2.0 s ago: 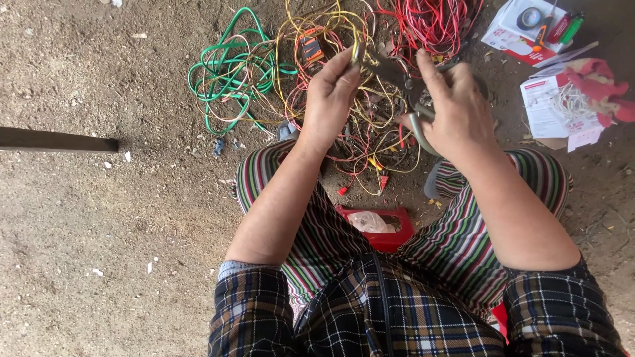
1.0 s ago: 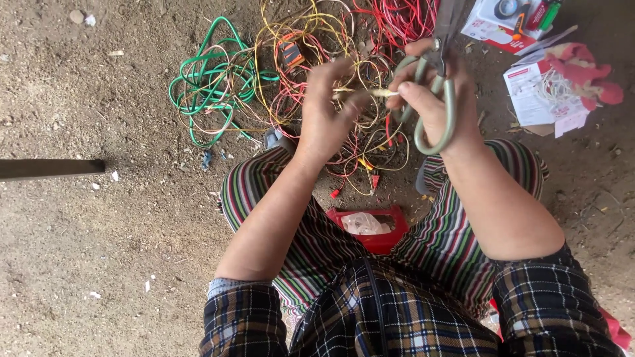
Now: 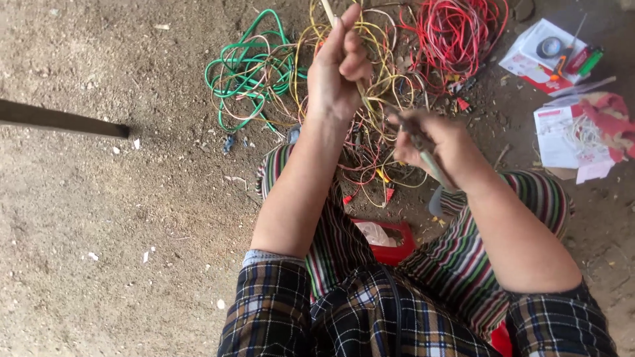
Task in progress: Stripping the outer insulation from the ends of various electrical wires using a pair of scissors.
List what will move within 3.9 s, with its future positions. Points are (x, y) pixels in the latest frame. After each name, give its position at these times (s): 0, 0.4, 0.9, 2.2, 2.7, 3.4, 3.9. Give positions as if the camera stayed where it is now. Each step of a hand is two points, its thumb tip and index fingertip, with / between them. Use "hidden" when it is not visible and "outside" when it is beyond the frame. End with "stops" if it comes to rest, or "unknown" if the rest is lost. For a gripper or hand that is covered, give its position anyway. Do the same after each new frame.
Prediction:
scissors with gray-green handles: (419, 141) (394, 157) (387, 161) (389, 172) (390, 177) (391, 169) (394, 154)
pale yellow electrical wire: (349, 61) (330, 63) (328, 59) (338, 61) (340, 78) (340, 112) (339, 92)
left hand: (339, 25)/(358, 9) (308, 23)/(339, 9) (312, 24)/(342, 10) (339, 41)/(369, 28) (340, 47)/(378, 43) (363, 63)/(358, 79) (315, 41)/(303, 67)
right hand: (401, 146)/(392, 126) (397, 170)/(371, 162) (394, 166)/(362, 169) (385, 178)/(375, 192) (386, 185)/(380, 197) (386, 178)/(378, 184) (399, 183)/(376, 158)

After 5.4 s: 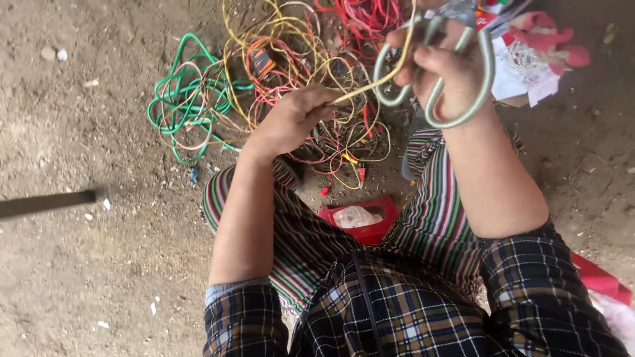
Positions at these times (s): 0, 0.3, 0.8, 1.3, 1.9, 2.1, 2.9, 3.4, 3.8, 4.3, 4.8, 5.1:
scissors with gray-green handles: (442, 40) (452, 40) (419, 57) (381, 63) (404, 57) (375, 72) (333, 121) (330, 125) (327, 126) (321, 128) (317, 132) (324, 137)
pale yellow electrical wire: (365, 88) (372, 96) (365, 78) (348, 77) (326, 72) (276, 59) (256, 94) (260, 96) (263, 101) (267, 101) (254, 108) (255, 111)
left hand: (332, 111)/(344, 103) (334, 118)/(353, 114) (345, 105)/(349, 114) (332, 99)/(327, 110) (315, 76)/(330, 69) (260, 55)/(272, 53) (224, 60)/(243, 74) (241, 58)/(254, 78) (246, 59)/(257, 80) (242, 64)/(256, 67) (227, 68)/(243, 91) (231, 65)/(248, 93)
right hand: (413, 56)/(414, 27) (412, 70)/(409, 5) (385, 58)/(408, 33) (375, 46)/(380, 28) (368, 61)/(374, 56) (349, 84)/(352, 76) (332, 143)/(331, 108) (323, 145)/(328, 107) (320, 139)/(321, 104) (311, 141)/(315, 106) (315, 129)/(315, 118) (325, 133)/(321, 133)

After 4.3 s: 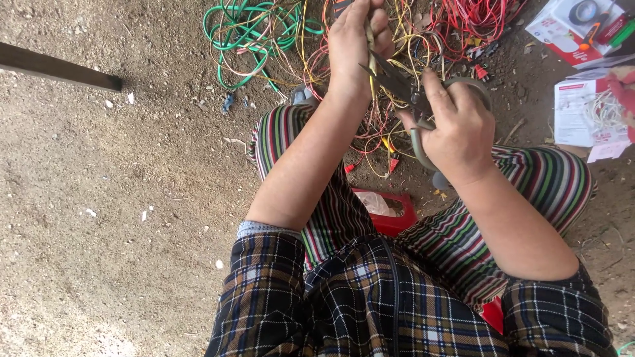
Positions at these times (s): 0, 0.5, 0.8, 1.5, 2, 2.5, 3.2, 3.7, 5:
scissors with gray-green handles: (418, 101) (410, 104) (411, 111) (443, 80) (446, 79) (454, 61) (454, 67) (453, 81) (458, 81)
pale yellow electrical wire: (371, 50) (363, 51) (367, 54) (412, 28) (422, 12) (417, 13) (425, 4) (408, 21) (418, 22)
left hand: outside/(379, 6) outside/(362, 27) outside/(369, 31) (430, 46)/(425, 15) (406, 32)/(427, 20) (408, 33)/(433, 14) (420, 48)/(439, 47) (415, 51)/(428, 36) (440, 33)/(431, 56)
right hand: (397, 111)/(426, 74) (410, 99)/(416, 87) (413, 108)/(410, 107) (444, 89)/(448, 74) (422, 103)/(453, 66) (418, 124)/(468, 32) (434, 76)/(470, 36) (435, 90)/(450, 76) (439, 99)/(432, 89)

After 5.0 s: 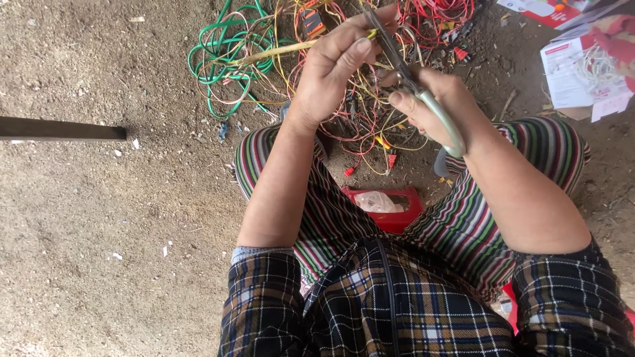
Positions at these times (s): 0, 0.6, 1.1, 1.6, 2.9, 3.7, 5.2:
scissors with gray-green handles: (408, 79) (412, 71) (400, 64) (412, 73) (410, 72) (414, 64) (410, 77)
pale yellow electrical wire: (347, 38) (364, 22) (348, 27) (363, 27) (362, 24) (368, 31) (378, 65)
left hand: (368, 44)/(370, 65) (369, 48)/(367, 52) (370, 52)/(379, 48) (380, 58)/(384, 65) (372, 56)/(382, 59) (365, 42)/(376, 64) (365, 51)/(395, 42)
right hand: (394, 100)/(387, 91) (398, 77)/(411, 61) (384, 116)/(402, 45) (389, 76)/(417, 67) (387, 79)/(415, 42) (416, 72)/(410, 74) (390, 102)/(408, 48)

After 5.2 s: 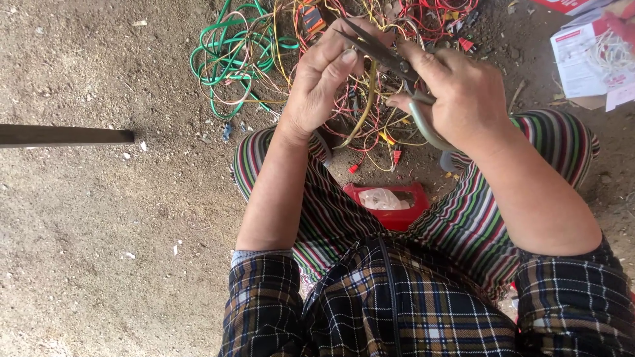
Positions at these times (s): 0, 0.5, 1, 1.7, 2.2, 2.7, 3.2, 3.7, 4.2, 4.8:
scissors with gray-green handles: (407, 73) (405, 88) (404, 62) (408, 77) (404, 88) (418, 68) (447, 60) (457, 59) (415, 79) (403, 75)
pale yellow electrical wire: (370, 64) (361, 56) (358, 39) (363, 43) (354, 47) (348, 39) (350, 49) (386, 77) (385, 89) (382, 76)
left hand: (355, 51)/(386, 40) (347, 51)/(362, 69) (355, 44)/(374, 45) (367, 58)/(385, 40) (354, 56)/(372, 57) (341, 51)/(335, 77) (340, 60)/(344, 85) (384, 88)/(378, 103) (385, 93)/(382, 97) (374, 73)/(363, 86)
right hand: (388, 100)/(404, 44) (395, 116)/(390, 91) (385, 129)/(411, 25) (382, 104)/(411, 40) (382, 102)/(399, 78) (409, 102)/(394, 77) (403, 105)/(419, 44) (414, 80)/(434, 35) (398, 98)/(391, 80) (391, 90)/(403, 78)

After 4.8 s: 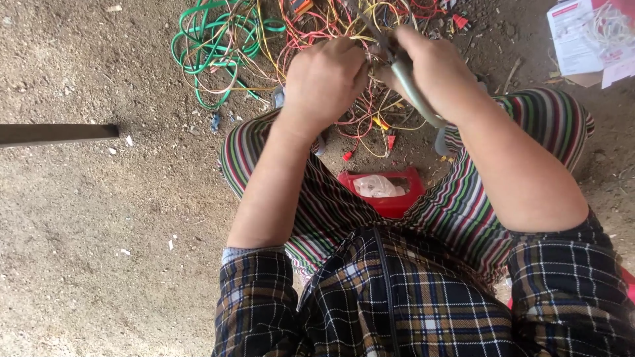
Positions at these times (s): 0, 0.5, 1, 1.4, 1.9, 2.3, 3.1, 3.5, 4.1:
scissors with gray-green handles: (393, 58) (414, 45) (412, 25) (417, 23) (397, 36) (400, 44) (403, 65) (404, 51) (409, 61)
pale yellow electrical wire: (371, 60) (386, 42) (384, 38) (352, 16) (345, 11) (347, 16) (344, 33) (348, 33) (361, 26)
left hand: (363, 57)/(351, 72) (370, 53)/(380, 66) (377, 57)/(390, 55) (357, 41)/(360, 35) (348, 34)/(357, 21) (350, 39)/(356, 40) (347, 44)/(337, 58) (358, 45)/(362, 50) (359, 36)/(367, 41)
right hand: (381, 74)/(393, 61) (395, 36)/(408, 28) (390, 31)/(416, 3) (388, 96)/outside (386, 108)/outside (383, 71)/(414, 10) (388, 89)/(398, 59) (381, 94)/(403, 24) (383, 80)/(408, 54)

